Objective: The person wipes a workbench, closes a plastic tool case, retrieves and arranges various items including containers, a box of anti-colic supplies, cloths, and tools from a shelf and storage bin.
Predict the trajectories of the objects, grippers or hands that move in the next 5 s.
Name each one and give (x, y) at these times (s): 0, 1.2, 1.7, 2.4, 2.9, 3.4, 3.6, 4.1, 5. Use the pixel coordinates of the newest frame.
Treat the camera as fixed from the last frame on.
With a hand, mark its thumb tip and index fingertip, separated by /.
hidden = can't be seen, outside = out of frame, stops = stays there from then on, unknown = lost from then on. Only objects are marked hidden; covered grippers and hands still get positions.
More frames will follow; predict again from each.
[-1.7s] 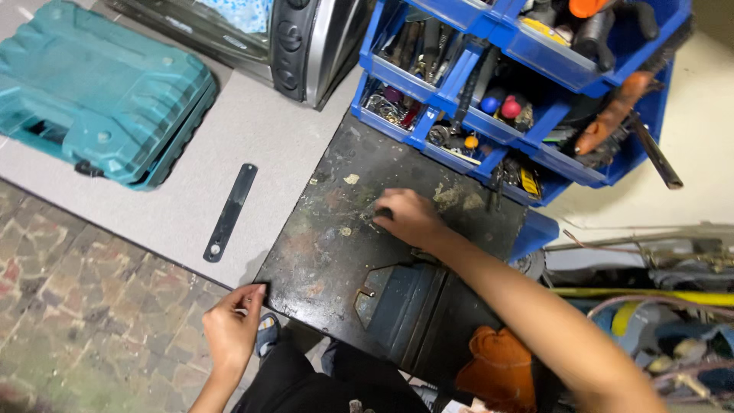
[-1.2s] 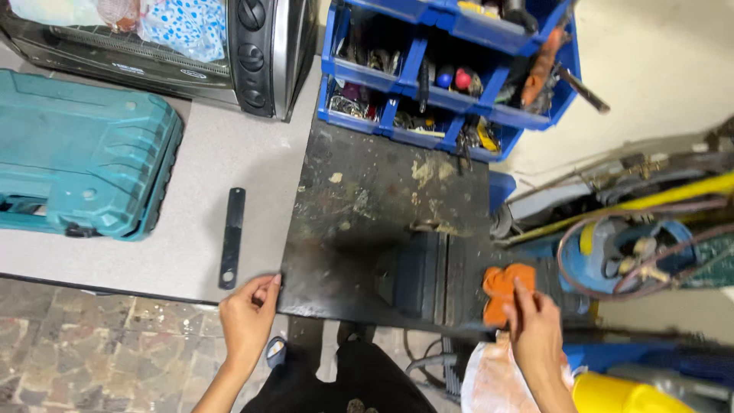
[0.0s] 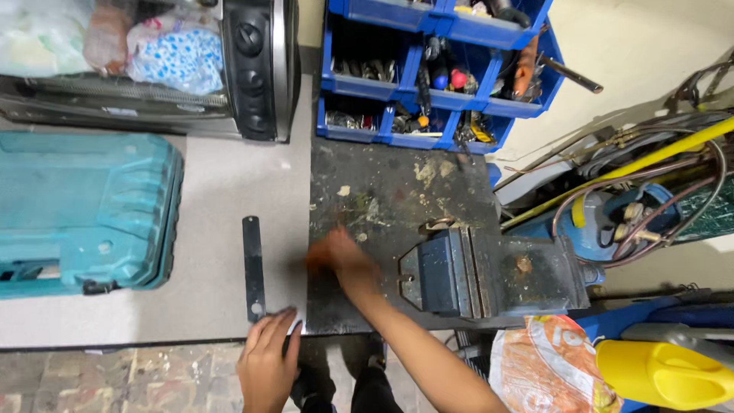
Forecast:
orange cloth rag: (323, 252) (321, 218) (382, 196) (350, 195) (383, 180) (335, 232) (336, 218) (336, 233) (340, 249)
left hand: (297, 327)/(292, 313) (329, 308)/(319, 295) (347, 300)/(336, 291) (342, 313)/(331, 303) (346, 331)/(337, 324) (351, 344)/(343, 337) (351, 341)/(342, 333) (345, 343)/(338, 336) (342, 341)/(336, 333)
right hand: (339, 258)/(332, 239) (342, 218)/(331, 203) (377, 186)/(377, 184) (357, 183)/(360, 182) (398, 180)/(391, 170) (320, 265)/(331, 221) (317, 249)/(326, 221) (319, 257)/(324, 238) (326, 276)/(327, 238)

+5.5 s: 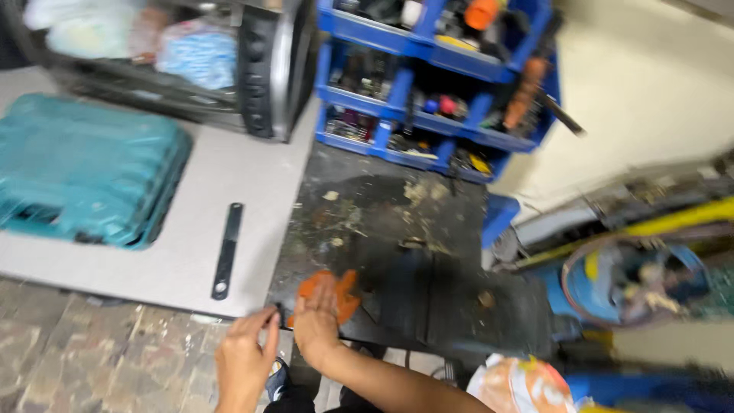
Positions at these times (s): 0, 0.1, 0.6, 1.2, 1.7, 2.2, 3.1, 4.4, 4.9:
teal plastic tool case: (87, 170) (87, 170) (87, 170) (87, 170) (87, 170) (87, 170) (87, 170) (51, 157) (38, 156)
left hand: (275, 319)/(272, 310) (279, 310)/(276, 301) (388, 322)/(387, 304) (458, 331)/(455, 321) (430, 342)/(421, 346) outside outside (70, 230)/(69, 204) (73, 212)/(70, 204)
right hand: (306, 303)/(316, 286) (308, 311)/(312, 298) (432, 348)/(434, 333) (562, 358)/(563, 354) (517, 362)/(517, 356) outside outside (121, 230)/(154, 225) (124, 226)/(126, 239)

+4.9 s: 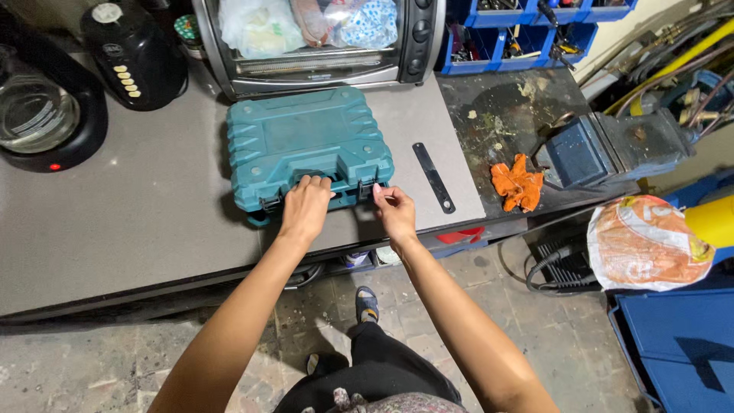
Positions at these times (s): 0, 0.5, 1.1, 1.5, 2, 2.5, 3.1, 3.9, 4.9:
left hand: (332, 194)/(325, 190) (330, 202)/(325, 195) (311, 213)/(319, 200) (269, 226)/(261, 228) (273, 213)/(272, 223) (274, 224)/(271, 234) (340, 222)/(327, 197) (359, 205)/(323, 192) (361, 201)/(323, 196)
right hand: (376, 189)/(377, 200) (373, 195)/(379, 207) (370, 200)/(375, 212) (373, 203)/(378, 212) (374, 192)/(373, 205) (373, 210)/(373, 214) (367, 210)/(375, 181) (368, 197)/(374, 152) (361, 176)/(371, 156)

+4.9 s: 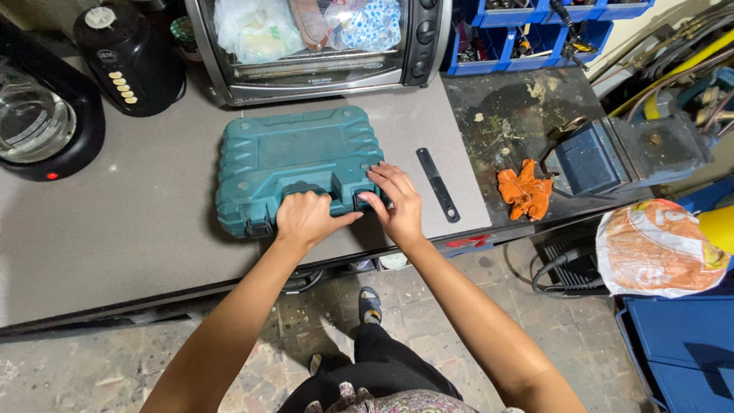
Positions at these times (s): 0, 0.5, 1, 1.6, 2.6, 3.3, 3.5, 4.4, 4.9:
teal plastic tool case: (300, 170) (311, 170) (314, 170) (317, 175) (317, 172) (299, 180) stops
flat black metal blade: (437, 185) (437, 185) (437, 185) (437, 185) (437, 185) (437, 185) (438, 180) (455, 191) (501, 164)
left hand: (360, 218)/(320, 211) (360, 226)/(329, 221) (317, 239)/(321, 219) (270, 259)/(261, 214) (289, 246)/(266, 212) (291, 241)/(269, 212) (335, 238)/(317, 206) (465, 177)/(445, 183) (504, 185)/(507, 187)
right hand: (360, 194)/(370, 174) (361, 214)/(371, 194) (336, 238)/(331, 224) (286, 251)/(300, 226) (287, 245)/(302, 224) (348, 238)/(357, 218) (437, 210)/(455, 203) (473, 212)/(480, 211) (507, 195)/(510, 192)

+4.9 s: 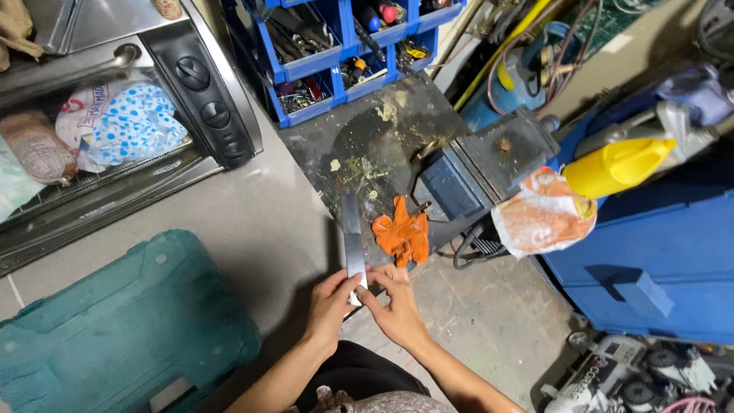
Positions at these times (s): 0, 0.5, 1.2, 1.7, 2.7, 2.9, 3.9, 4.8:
orange cloth rag: (401, 233) (394, 229) (389, 233) (395, 254) (435, 229) (437, 210) (400, 220) (400, 220)
flat black metal blade: (353, 247) (347, 279) (359, 290) (398, 265) (393, 169) (420, 170) (414, 144) hidden
left hand: (357, 281)/(364, 275) (326, 320)/(341, 326) (334, 323)/(343, 330) (369, 299)/(379, 312) (387, 132)/(391, 136) (419, 161)/(425, 144) (342, 152)/(349, 155) (359, 214)/(361, 212)
right hand: (362, 294)/(366, 286) (388, 247)/(395, 236) (394, 259)/(397, 253) (435, 247)/(403, 244) (446, 196)/(424, 207) (447, 178)/(422, 191) (442, 155)/(441, 167) (371, 72)/(373, 75)

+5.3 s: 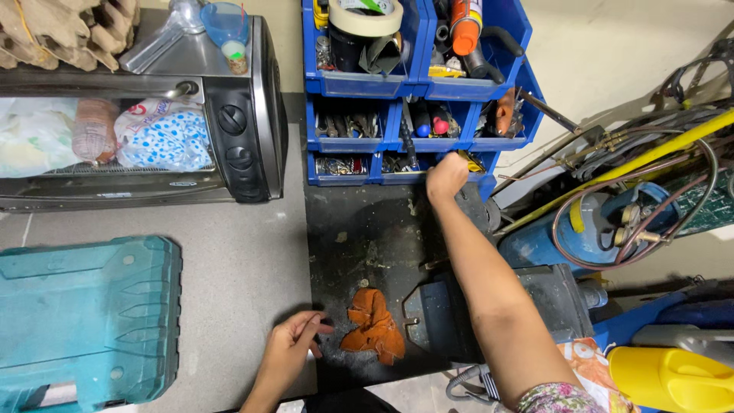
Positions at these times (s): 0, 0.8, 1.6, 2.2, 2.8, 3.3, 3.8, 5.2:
teal plastic tool case: (86, 325) (86, 325) (86, 325) (98, 317) (103, 309) (220, 332) (452, 328) (539, 322)
left hand: (318, 318)/(324, 313) (316, 335)/(321, 330) (247, 351)/(247, 348) outside (16, 315)/(28, 304) (151, 325)/(160, 302) (428, 319)/(416, 289) (432, 266)/(423, 245)
right hand: (438, 168)/(444, 165) (423, 154)/(425, 156) (405, 164)/(408, 166) (141, 309)/(182, 313) (112, 342)/(166, 325) (256, 411)/(294, 376) (548, 408)/(547, 375) (622, 317)/(666, 298)

